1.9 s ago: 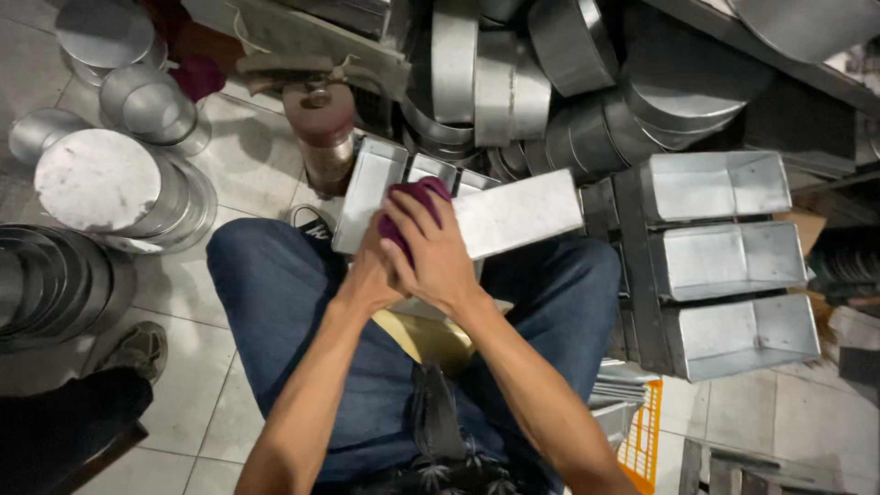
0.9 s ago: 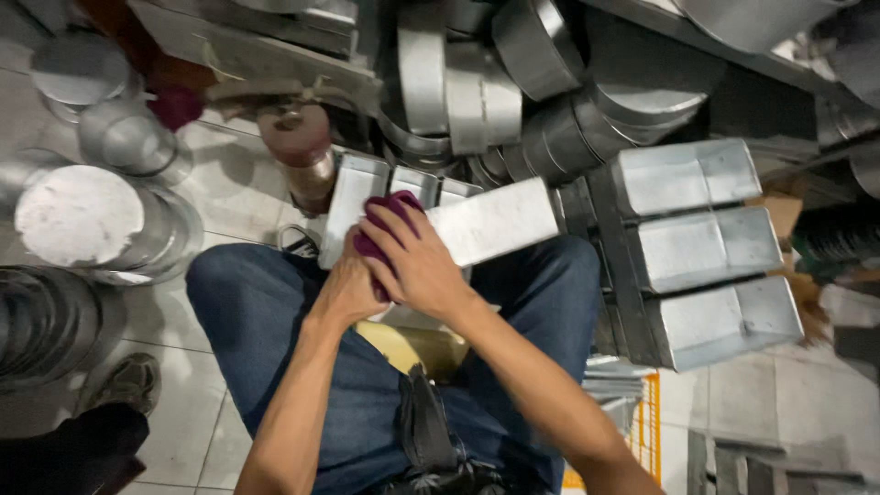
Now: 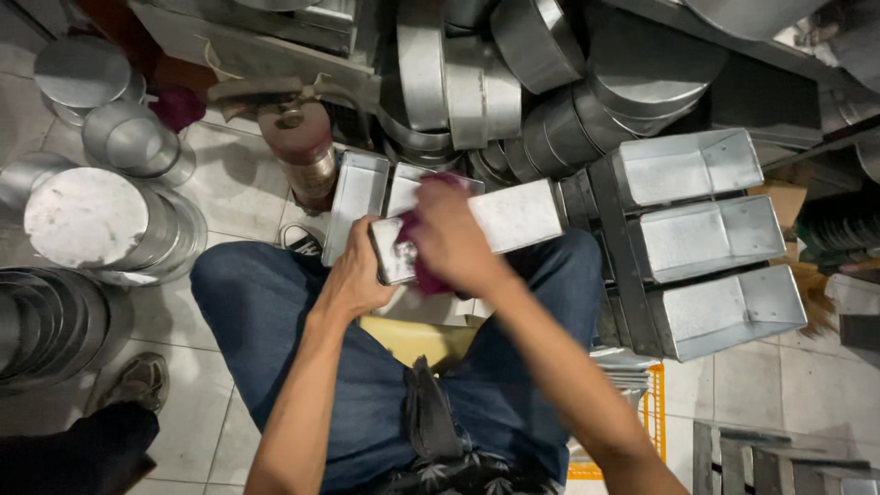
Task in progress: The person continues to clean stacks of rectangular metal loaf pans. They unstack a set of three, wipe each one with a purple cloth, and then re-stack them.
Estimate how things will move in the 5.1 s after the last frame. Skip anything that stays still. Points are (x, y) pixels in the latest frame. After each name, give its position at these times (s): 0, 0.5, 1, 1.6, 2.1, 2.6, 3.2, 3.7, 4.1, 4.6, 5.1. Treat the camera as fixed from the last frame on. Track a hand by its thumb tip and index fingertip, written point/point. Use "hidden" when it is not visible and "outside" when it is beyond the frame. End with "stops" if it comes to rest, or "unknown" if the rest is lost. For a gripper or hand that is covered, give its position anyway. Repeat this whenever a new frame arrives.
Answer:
strapped set of three metal loaf pans: (467, 230) (483, 224) (462, 227) (463, 223) (461, 214) (465, 223) (467, 222) (469, 220) (456, 217) (442, 213) (467, 171)
purple cloth: (430, 227) (432, 206) (536, 187) (485, 200) (403, 230) (509, 196) (533, 182) (402, 236) (553, 186) (500, 236) (526, 183)
left hand: (400, 291)/(378, 227) (422, 286)/(391, 222) (401, 280)/(375, 223) (403, 273)/(376, 219) (402, 276)/(373, 221) (409, 269)/(383, 217) (413, 280)/(385, 221) (402, 272)/(372, 219) (392, 270)/(367, 214) (378, 268)/(349, 211) (394, 271)/(330, 192)
right hand: (417, 239)/(414, 208) (411, 244)/(414, 212) (528, 218)/(524, 194) (478, 237)/(482, 227) (380, 291)/(383, 281) (472, 235)/(492, 245) (514, 200)/(525, 206) (365, 271)/(384, 262) (566, 175)/(566, 166) (511, 217)/(521, 198) (518, 196)/(526, 169)

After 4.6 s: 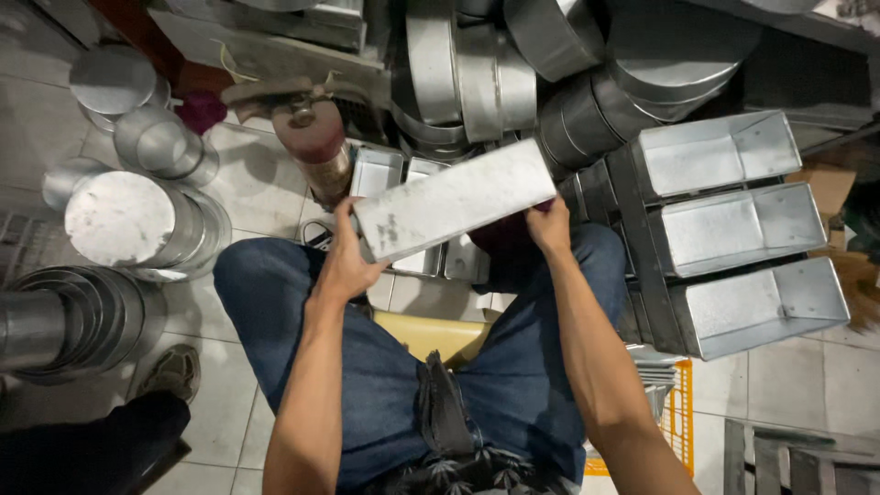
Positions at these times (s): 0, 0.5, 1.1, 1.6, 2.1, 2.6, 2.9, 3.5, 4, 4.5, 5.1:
strapped set of three metal loaf pans: (455, 202) (477, 159) (470, 214) (471, 217) (472, 224) (474, 221) (473, 221) (475, 221) (473, 221) (474, 224) (479, 217)
purple cloth: (516, 224) (538, 170) (441, 265) (439, 214) (386, 244) (404, 244) (431, 237) (449, 230) (394, 245) (504, 188) (413, 227)
left hand: (390, 259)/(361, 203) (405, 262)/(340, 185) (400, 274)/(381, 202) (397, 276)/(374, 219) (391, 276)/(372, 229) (400, 281)/(375, 226) stops
right hand: (527, 204)/(537, 185) (530, 184)/(538, 155) (461, 273)/(444, 244) (443, 219)/(445, 191) (380, 294)/(362, 250) (418, 285)/(394, 261) (451, 271)/(424, 252) (462, 266)/(448, 246) (416, 273)/(397, 248) (507, 187)/(519, 163) (402, 258)/(387, 220)

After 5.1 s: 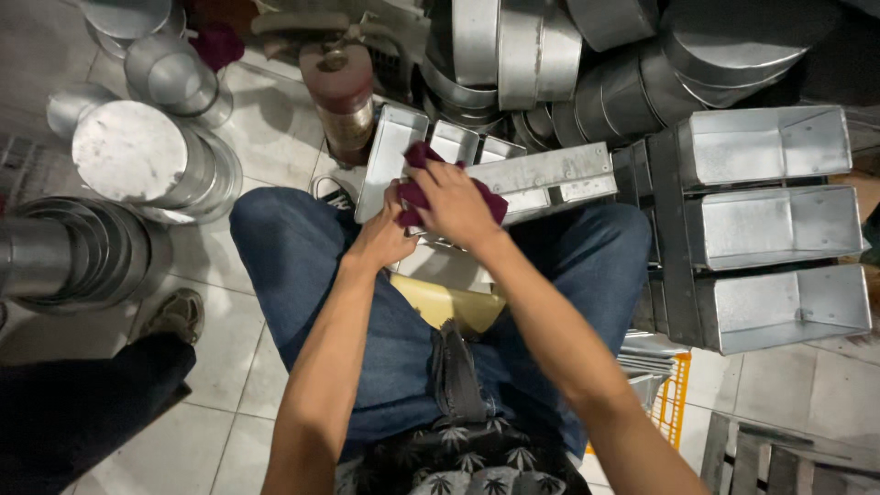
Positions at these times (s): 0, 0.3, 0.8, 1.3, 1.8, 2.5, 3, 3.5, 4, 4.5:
purple cloth: (440, 190) (525, 191) (446, 195) (608, 173) (529, 181) (511, 187) (528, 196) (519, 200) (521, 171) (435, 192)
right hand: (425, 221)/(414, 179) (526, 182)/(532, 150) (438, 233)/(418, 188) (681, 130)/(673, 131) (509, 221)/(514, 203) (487, 223)/(493, 205) (530, 207)/(543, 187) (530, 206)/(536, 184) (506, 178)/(521, 146) (423, 223)/(408, 178)

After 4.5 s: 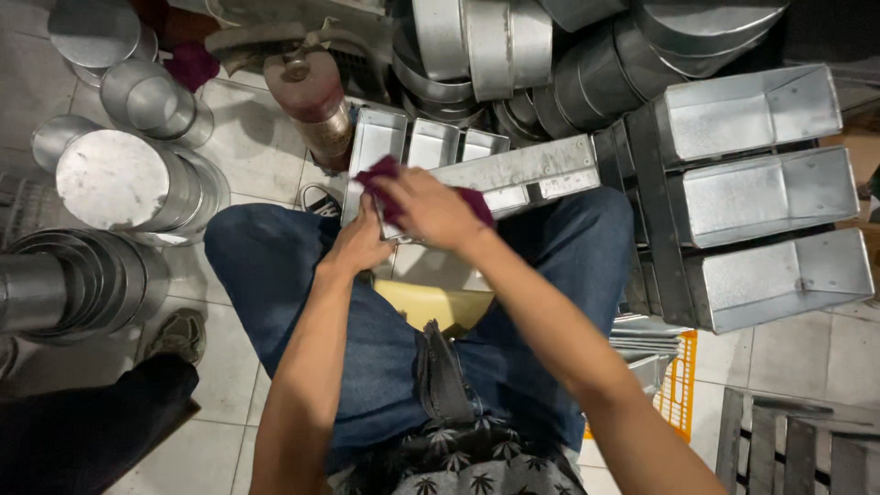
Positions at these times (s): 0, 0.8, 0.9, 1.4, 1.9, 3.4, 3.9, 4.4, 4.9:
strapped set of three metal loaf pans: (491, 186) (483, 186) (483, 191) (490, 181) (460, 187) (453, 193) (449, 191) (437, 197) (433, 192)
purple cloth: (406, 194) (488, 185) (483, 188) (523, 145) (633, 181) (508, 161) (515, 162) (511, 164) (479, 194)
left hand: (394, 242)/(378, 197) (388, 251)/(369, 195) (395, 256)/(372, 195) (498, 237)/(469, 166) (471, 216)/(476, 152) (450, 225)/(439, 164) (460, 223)/(451, 166) (446, 226)/(439, 175) (452, 219)/(430, 185)
right hand: (398, 226)/(377, 182) (452, 208)/(441, 183) (456, 216)/(437, 183) (565, 149)/(559, 143) (702, 173)/(691, 144) (491, 216)/(490, 144) (491, 211)/(487, 146) (512, 227)/(499, 162) (483, 242)/(472, 213)

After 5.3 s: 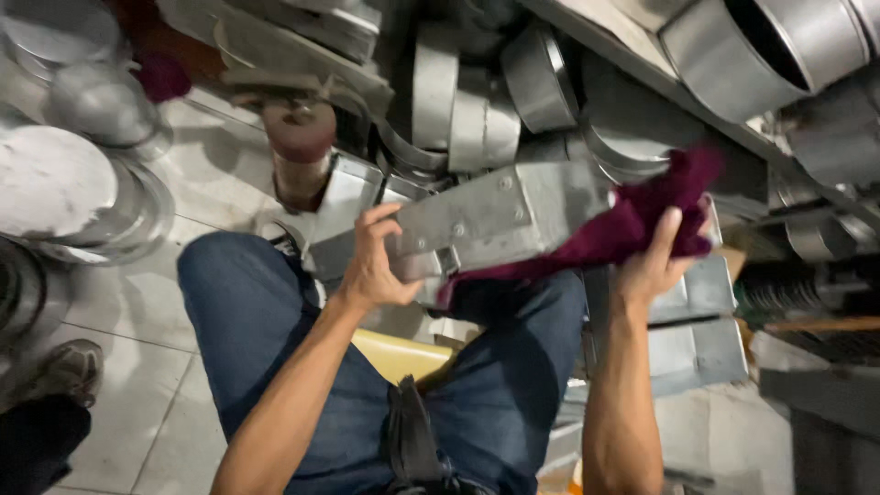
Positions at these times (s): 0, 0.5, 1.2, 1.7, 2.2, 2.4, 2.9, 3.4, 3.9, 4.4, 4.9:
strapped set of three metal loaf pans: (461, 231) (508, 220) (462, 256) (467, 255) (464, 258) (469, 264) (473, 265) (465, 263) (464, 263) (477, 264) (467, 264)
purple cloth: (639, 220) (534, 224) (539, 263) (701, 205) (497, 232) (535, 232) (409, 246) (536, 240) (453, 240) (432, 236) (531, 237)
left hand: (422, 278)/(401, 246) (426, 284)/(395, 199) (389, 298)/(375, 231) (391, 290)/(381, 226) (401, 303)/(386, 233) (400, 301)/(389, 236) (396, 302)/(386, 244) (393, 306)/(378, 239) (392, 310)/(378, 246) (393, 306)/(396, 254) (394, 304)/(381, 236)
right hand: (661, 218)/(671, 206) (526, 255)/(526, 232) (595, 245)/(586, 227) (799, 229)/(769, 157) (506, 252)/(499, 230) (525, 249)/(520, 231) (383, 279)/(377, 251) (505, 257)/(508, 241) (433, 273)/(437, 242) (397, 272)/(400, 250) (512, 255)/(518, 232)

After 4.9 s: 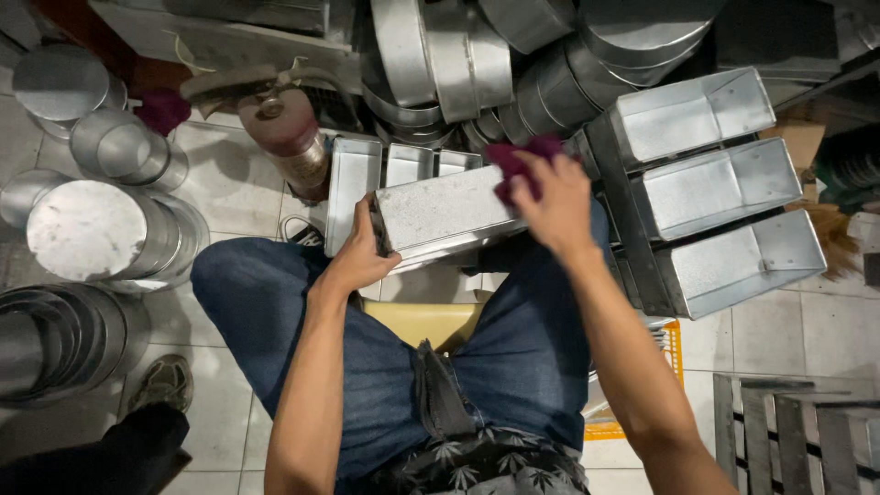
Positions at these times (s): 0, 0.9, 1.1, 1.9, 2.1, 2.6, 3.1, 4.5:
strapped set of three metal loaf pans: (467, 210) (465, 209) (458, 214) (462, 205) (462, 208) (461, 181) (482, 195) (439, 208)
purple cloth: (527, 165) (546, 157) (530, 169) (536, 155) (561, 156) (621, 187) (586, 180) (520, 187)
left hand: (401, 267)/(374, 202) (398, 259)/(375, 196) (400, 258)/(372, 194) (440, 265)/(378, 172) (501, 262)/(484, 171) (416, 238)/(393, 161) (409, 244)/(388, 192) (364, 268)/(334, 218)
right hand: (509, 190)/(512, 163) (530, 176)/(538, 155) (495, 197)/(498, 175) (520, 176)/(533, 156) (568, 164)/(574, 149) (629, 180)/(617, 173) (634, 186)/(612, 183) (530, 191)/(535, 166)

